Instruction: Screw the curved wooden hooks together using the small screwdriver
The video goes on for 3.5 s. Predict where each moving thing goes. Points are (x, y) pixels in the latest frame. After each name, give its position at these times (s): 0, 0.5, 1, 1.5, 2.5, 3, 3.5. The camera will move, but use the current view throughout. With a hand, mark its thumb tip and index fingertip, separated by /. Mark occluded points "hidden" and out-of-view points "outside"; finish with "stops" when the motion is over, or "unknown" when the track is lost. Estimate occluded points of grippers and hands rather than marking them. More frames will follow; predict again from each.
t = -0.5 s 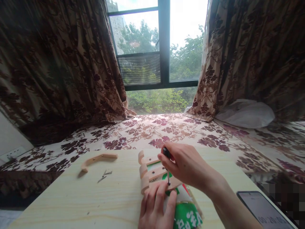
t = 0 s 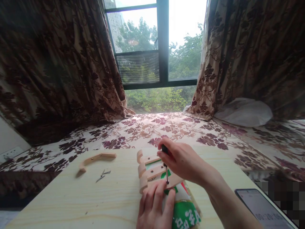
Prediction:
left hand: (166, 205)/(173, 193) (167, 201)/(173, 192) (167, 196)/(173, 194) (167, 197)/(173, 193) (178, 220)/(169, 190) stops
right hand: (160, 152)/(161, 152) (160, 151)/(167, 156) (158, 154)/(161, 156) (161, 154)/(164, 157) (159, 157)/(166, 161) (162, 154)/(164, 154) (161, 155)/(167, 159)

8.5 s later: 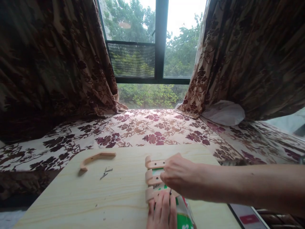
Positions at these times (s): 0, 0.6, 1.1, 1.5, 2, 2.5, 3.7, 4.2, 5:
left hand: (165, 210)/(173, 198) (166, 210)/(173, 198) (182, 228)/(174, 198) outside/(174, 199) outside/(175, 199) outside/(175, 198) unknown

